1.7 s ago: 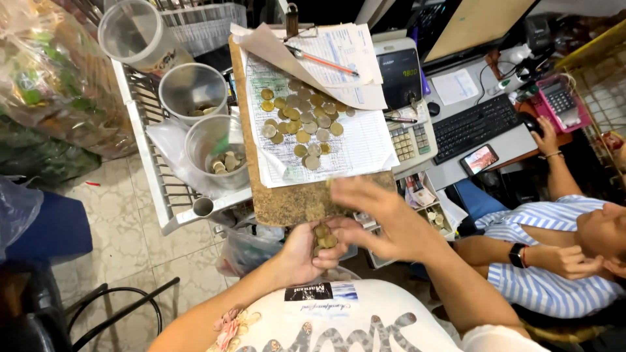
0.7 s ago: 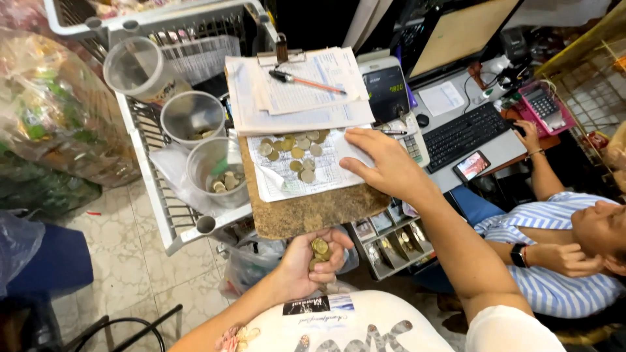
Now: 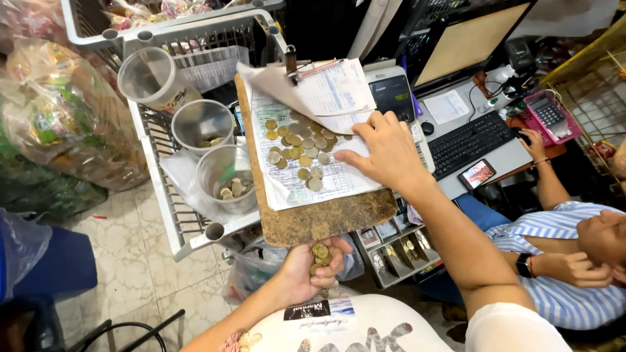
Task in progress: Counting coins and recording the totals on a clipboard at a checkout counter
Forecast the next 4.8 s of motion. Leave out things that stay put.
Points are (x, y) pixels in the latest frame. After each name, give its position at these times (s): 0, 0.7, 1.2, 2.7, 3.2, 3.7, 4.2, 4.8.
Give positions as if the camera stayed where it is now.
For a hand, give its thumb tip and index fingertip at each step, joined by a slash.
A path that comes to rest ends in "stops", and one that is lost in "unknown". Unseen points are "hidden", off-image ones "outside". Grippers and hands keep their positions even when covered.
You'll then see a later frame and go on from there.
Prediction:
handful of gold coins: (320, 256) (318, 253) (318, 253) (334, 253) (331, 258) (313, 261) (302, 263) (295, 259)
left hand: (333, 249)/(347, 252) (328, 248)/(343, 249) (330, 250)/(345, 250) (342, 237)/(353, 240) (339, 237)/(358, 243) (320, 240)/(336, 248) (311, 242)/(327, 248) (302, 237)/(322, 250)
right hand: (336, 155)/(353, 132) (340, 141)/(357, 107) (332, 199)/(326, 141) (360, 283)/(338, 245) (357, 277)/(344, 228) (320, 256)/(310, 194) (305, 267)/(293, 205) (284, 230)/(286, 169)

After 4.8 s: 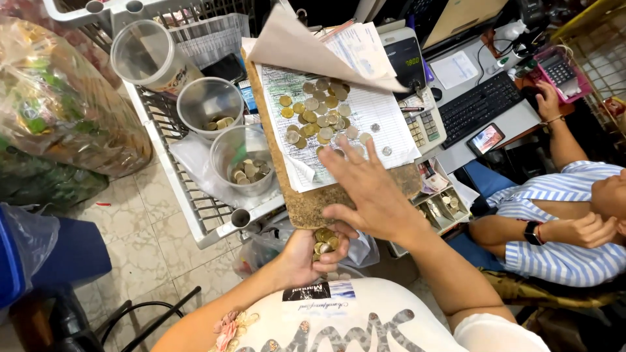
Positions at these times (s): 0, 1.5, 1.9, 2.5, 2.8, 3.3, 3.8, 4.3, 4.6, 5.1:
left hand: (330, 220)/(351, 231) (336, 220)/(350, 239) (330, 217)/(347, 237) (324, 211)/(344, 237) (326, 213)/(331, 237) (324, 220)/(344, 238) (331, 220)/(348, 236) (329, 218)/(337, 239) (331, 223)/(347, 241) (329, 225)/(347, 242)
right hand: (319, 217)/(316, 153) (336, 173)/(342, 127) (336, 196)/(337, 153) (328, 202)/(319, 149) (349, 278)/(319, 239) (321, 177)/(316, 132) (320, 194)/(313, 154) (359, 253)/(331, 228) (330, 167)/(329, 127) (338, 172)/(318, 148)

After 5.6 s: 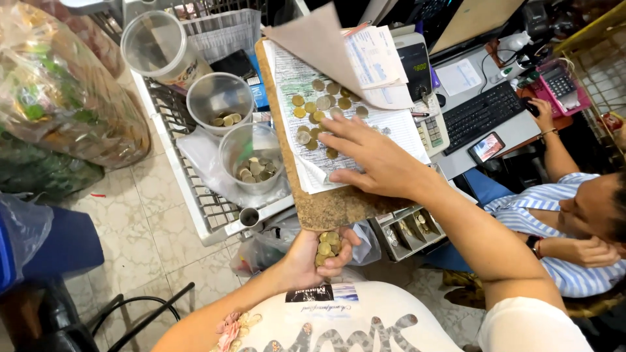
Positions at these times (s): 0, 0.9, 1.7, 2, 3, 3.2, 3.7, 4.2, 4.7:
left hand: (337, 225)/(355, 244) (346, 227)/(364, 240) (338, 224)/(358, 238) (335, 230)/(353, 240) (338, 227)/(357, 244) (337, 239)/(353, 244) (331, 239)/(347, 244) stops
right hand: (331, 179)/(317, 133) (341, 187)/(317, 154) (376, 199)/(350, 188) (329, 187)/(311, 146) (388, 145)/(369, 136) (372, 126)/(356, 122) (374, 125)/(361, 114) (367, 139)/(340, 114) (347, 177)/(342, 152)

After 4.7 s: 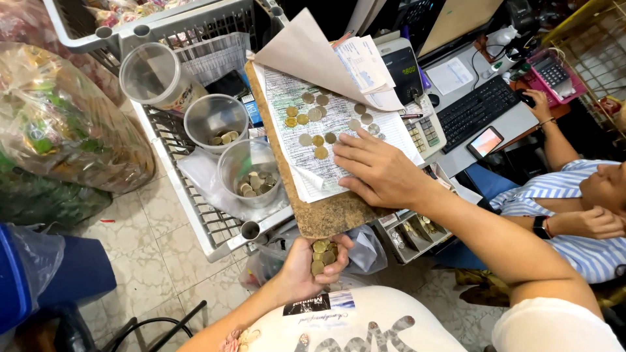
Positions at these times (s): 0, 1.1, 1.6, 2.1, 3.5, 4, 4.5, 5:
handful of gold coins: (324, 255) (332, 257) (329, 257) (331, 255) (335, 249) (270, 284) (137, 278) (107, 123)
lined ledger sheet: (328, 135) (328, 135) (328, 135) (328, 135) (345, 136) (349, 137) (337, 144) (333, 138)
left hand: (330, 240)/(349, 246) (339, 240)/(355, 247) (337, 238)/(351, 246) (334, 234)/(352, 254) (337, 228)/(359, 239) (275, 259)/(280, 268) (127, 251)/(134, 265) (99, 90)/(110, 114)
right hand: (340, 183)/(334, 159) (332, 172)/(318, 157) (319, 194)/(300, 174) (378, 257)/(351, 255) (391, 178)/(385, 160) (381, 170)/(370, 160) (367, 164)/(358, 156) (360, 172)/(354, 167)

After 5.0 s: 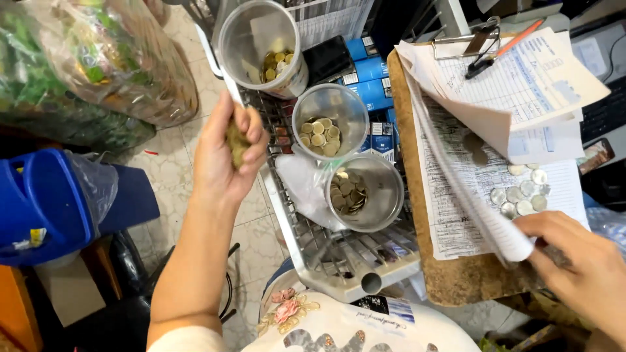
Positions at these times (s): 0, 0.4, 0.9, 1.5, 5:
lined ledger sheet: (489, 186) (501, 200) (525, 210) (493, 195) (493, 195)
left hand: (229, 94)/(241, 130) (307, 18)/(278, 49) (514, 207)/(510, 203) (502, 210)/(500, 189) unknown
right hand: (521, 243)/(513, 232) (502, 256)/(488, 250) (531, 253)/(528, 250) (547, 229)/(556, 216) (510, 272)/(511, 251)

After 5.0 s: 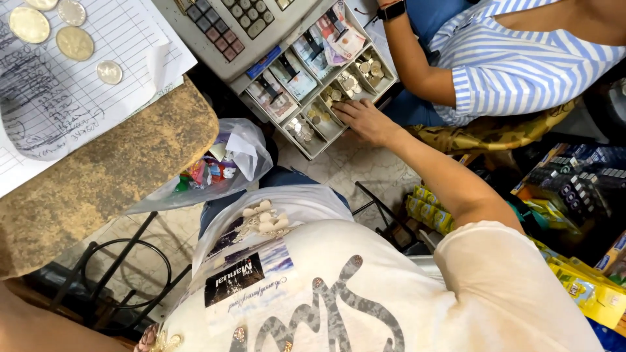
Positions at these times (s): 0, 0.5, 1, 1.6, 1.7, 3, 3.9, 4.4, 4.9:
small handful of coins: hidden hidden hidden hidden hidden (165, 234) (168, 206) (193, 208) (221, 201)
right hand: (338, 136)/(333, 112) (341, 132)/(345, 122) (366, 125)/(350, 121) (92, 204)/(77, 211) (71, 225)/(55, 219) outside/(71, 314) (349, 119)/(346, 114) (363, 138)/(350, 122) (362, 124)/(361, 128)

